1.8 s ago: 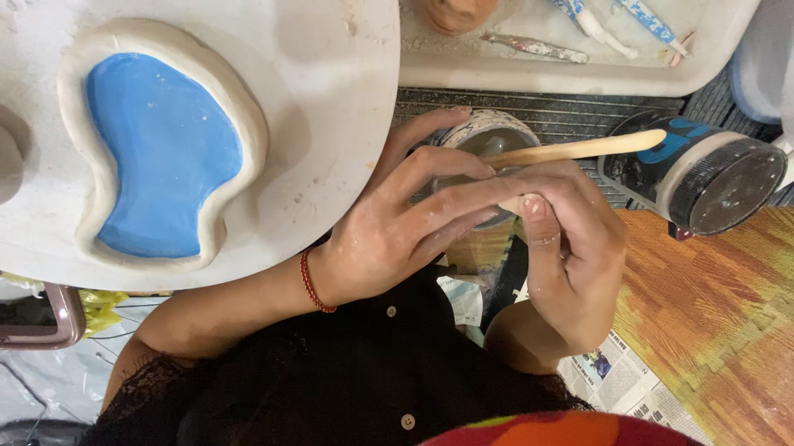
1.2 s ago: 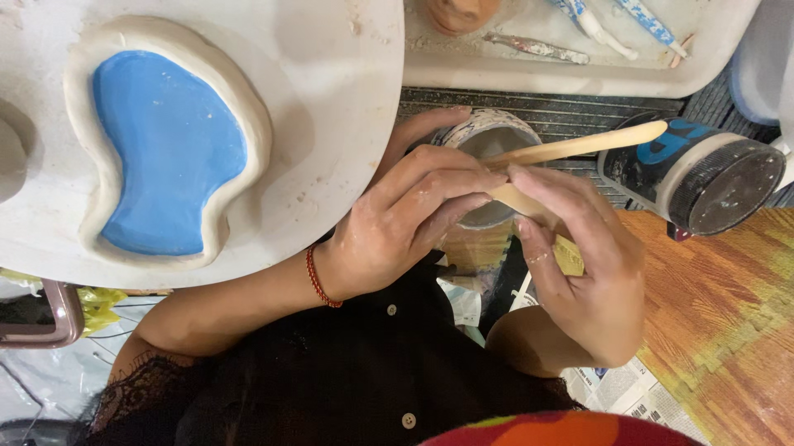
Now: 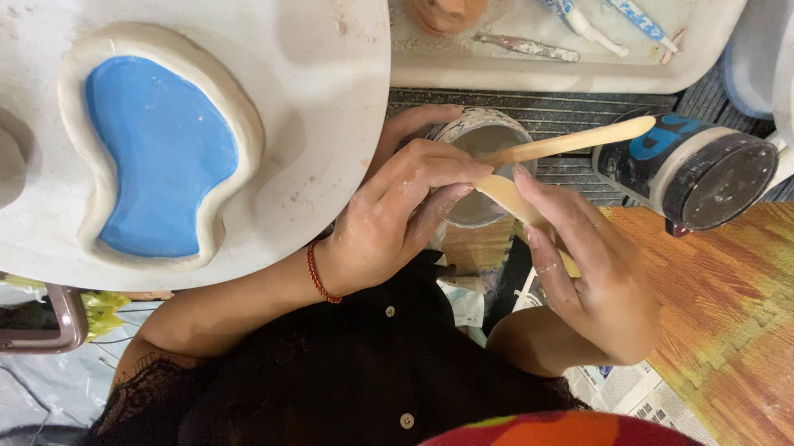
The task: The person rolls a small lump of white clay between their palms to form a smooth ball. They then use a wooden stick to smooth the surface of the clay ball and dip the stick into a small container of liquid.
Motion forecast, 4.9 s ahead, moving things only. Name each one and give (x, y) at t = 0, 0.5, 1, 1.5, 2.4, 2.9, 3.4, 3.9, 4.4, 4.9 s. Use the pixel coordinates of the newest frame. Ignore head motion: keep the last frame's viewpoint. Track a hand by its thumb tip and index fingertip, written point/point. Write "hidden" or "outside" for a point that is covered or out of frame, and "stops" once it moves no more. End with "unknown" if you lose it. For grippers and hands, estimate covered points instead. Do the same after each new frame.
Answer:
flat wooden modeling knife with a pointed tip: (541, 219) (541, 213) (544, 207) (549, 208) (552, 205) (553, 205) (546, 210) (547, 207) (548, 205) (544, 210)
left hand: (468, 189)/(480, 167) (466, 181)/(474, 166) (464, 184)/(480, 167) (466, 184)/(483, 163) (463, 186)/(490, 158) (461, 190)/(490, 157) (463, 185)/(490, 158) (463, 184)/(487, 157) (457, 183)/(484, 155) (456, 179)/(480, 155)
right hand: (526, 229)/(526, 174) (516, 204)/(520, 164) (507, 196)/(524, 163) (499, 192)/(525, 170) (483, 179)/(532, 169) (481, 176)/(531, 169) (531, 216)/(531, 168) (521, 206)/(521, 174) (498, 192)/(519, 172) (530, 220)/(534, 170)

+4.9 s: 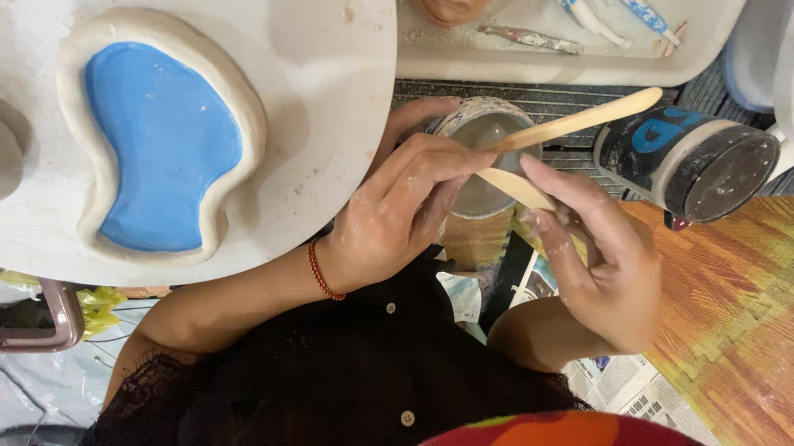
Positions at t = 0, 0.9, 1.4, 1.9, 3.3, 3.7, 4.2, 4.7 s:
flat wooden modeling knife with a pointed tip: (550, 206) (558, 206) (549, 202) (550, 201) (553, 215) (551, 200) (550, 186) (553, 178)
left hand: (460, 174)/(486, 149) (462, 175)/(462, 151) (481, 191)/(484, 167) (476, 190)/(489, 173) (487, 209)/(496, 174) (474, 188)/(488, 159) (471, 183)/(491, 155) (464, 217)/(482, 152)
right hand: (534, 216)/(539, 165) (542, 211)/(554, 173) (526, 197)/(531, 180) (514, 192)/(528, 188) (521, 217)/(536, 176) (536, 200)/(542, 180) (520, 191)/(538, 175) (509, 186)/(545, 175)

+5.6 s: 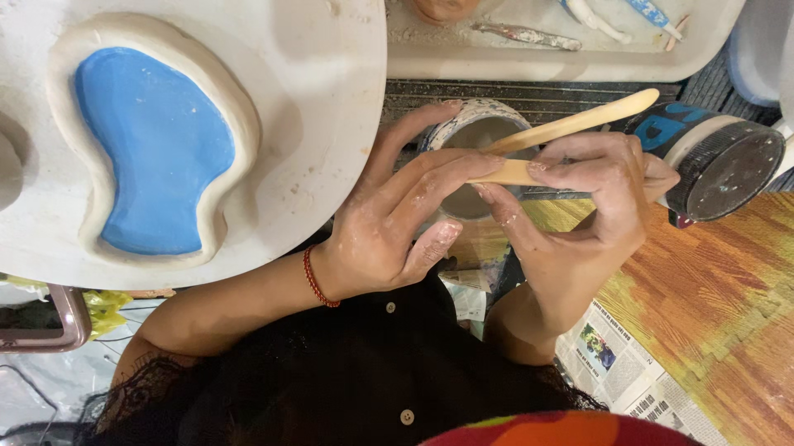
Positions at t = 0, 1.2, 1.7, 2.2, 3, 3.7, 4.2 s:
flat wooden modeling knife with a pointed tip: (558, 176) (542, 172) (542, 174) (543, 184) (541, 182) (554, 190) (598, 214)
left hand: (466, 223)/(487, 154) (467, 212)/(484, 141) (468, 214)/(487, 149) (460, 181)/(482, 156) (462, 188)/(485, 168) (460, 185)/(472, 161) (463, 193)/(484, 182)
right hand: (473, 179)/(537, 183) (498, 181)/(512, 158) (484, 187)/(515, 168) (527, 194)/(519, 167) (499, 191)/(516, 180) (497, 198)/(543, 162) (569, 209)/(566, 197)

